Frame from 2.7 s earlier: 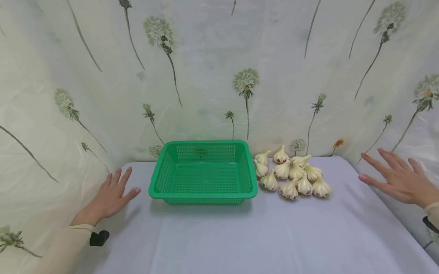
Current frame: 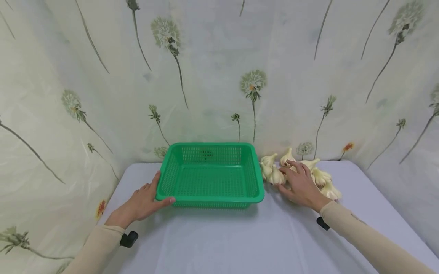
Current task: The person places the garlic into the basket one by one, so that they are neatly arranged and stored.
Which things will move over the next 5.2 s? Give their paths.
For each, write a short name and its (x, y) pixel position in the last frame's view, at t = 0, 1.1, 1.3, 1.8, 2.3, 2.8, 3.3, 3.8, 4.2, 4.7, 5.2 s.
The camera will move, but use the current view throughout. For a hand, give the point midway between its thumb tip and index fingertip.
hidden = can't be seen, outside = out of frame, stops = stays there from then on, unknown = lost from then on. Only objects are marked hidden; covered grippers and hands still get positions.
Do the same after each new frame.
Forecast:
white garlic bulb: (276, 177) (260, 150) (251, 145) (227, 144) (209, 147) (194, 155) (191, 160) (189, 163) stops
right hand: (284, 175) (268, 150) (260, 146) (237, 144) (218, 148) (204, 155) (201, 160) (198, 163) stops

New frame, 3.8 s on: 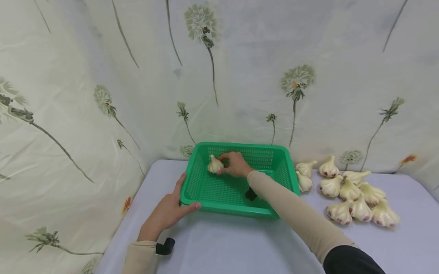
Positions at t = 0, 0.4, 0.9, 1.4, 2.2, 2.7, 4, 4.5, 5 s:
right hand: (225, 165) (223, 165) (222, 165) (224, 163) (277, 150) (315, 165) (346, 213) (345, 216) (343, 217)

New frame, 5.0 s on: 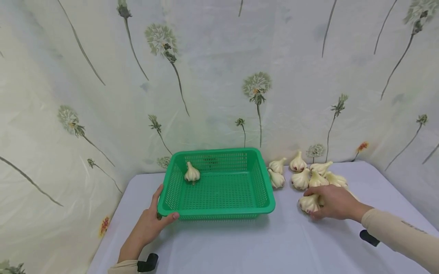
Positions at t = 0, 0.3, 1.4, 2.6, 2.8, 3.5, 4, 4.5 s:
white garlic bulb: (309, 203) (308, 202) (300, 184) (261, 165) (254, 163) (236, 163) (224, 163) (216, 165)
right hand: (312, 206) (310, 203) (302, 185) (267, 167) (259, 165) (243, 165) (232, 164) (223, 166)

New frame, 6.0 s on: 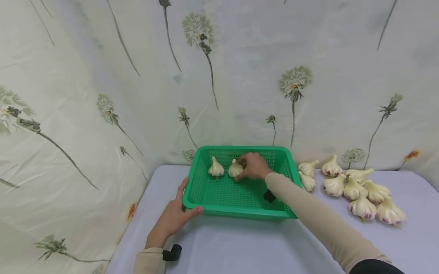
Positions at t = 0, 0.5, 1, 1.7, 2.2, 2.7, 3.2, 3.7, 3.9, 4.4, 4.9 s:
right hand: (243, 169) (243, 169) (244, 169) (245, 168) (271, 151) (322, 143) (348, 164) (365, 195) (367, 200) (366, 202) (363, 206)

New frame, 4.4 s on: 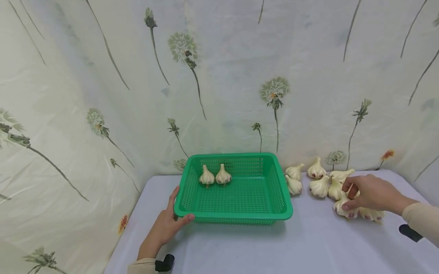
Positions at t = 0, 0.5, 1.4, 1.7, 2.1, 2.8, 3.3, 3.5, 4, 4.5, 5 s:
white garlic bulb: (346, 208) (345, 208) (342, 207) (341, 207) (337, 202) (308, 177) (290, 165) (279, 164) (256, 159) (245, 160) (238, 167)
right hand: (347, 200) (346, 204) (347, 208) (345, 205) (341, 202) (314, 179) (296, 165) (285, 164) (264, 159) (252, 161) (245, 167)

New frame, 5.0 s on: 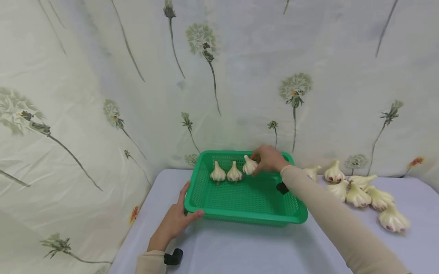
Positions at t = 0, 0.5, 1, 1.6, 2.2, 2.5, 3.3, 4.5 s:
right hand: (258, 166) (257, 172) (257, 173) (255, 175) (262, 172) (273, 170) (347, 181) (393, 216)

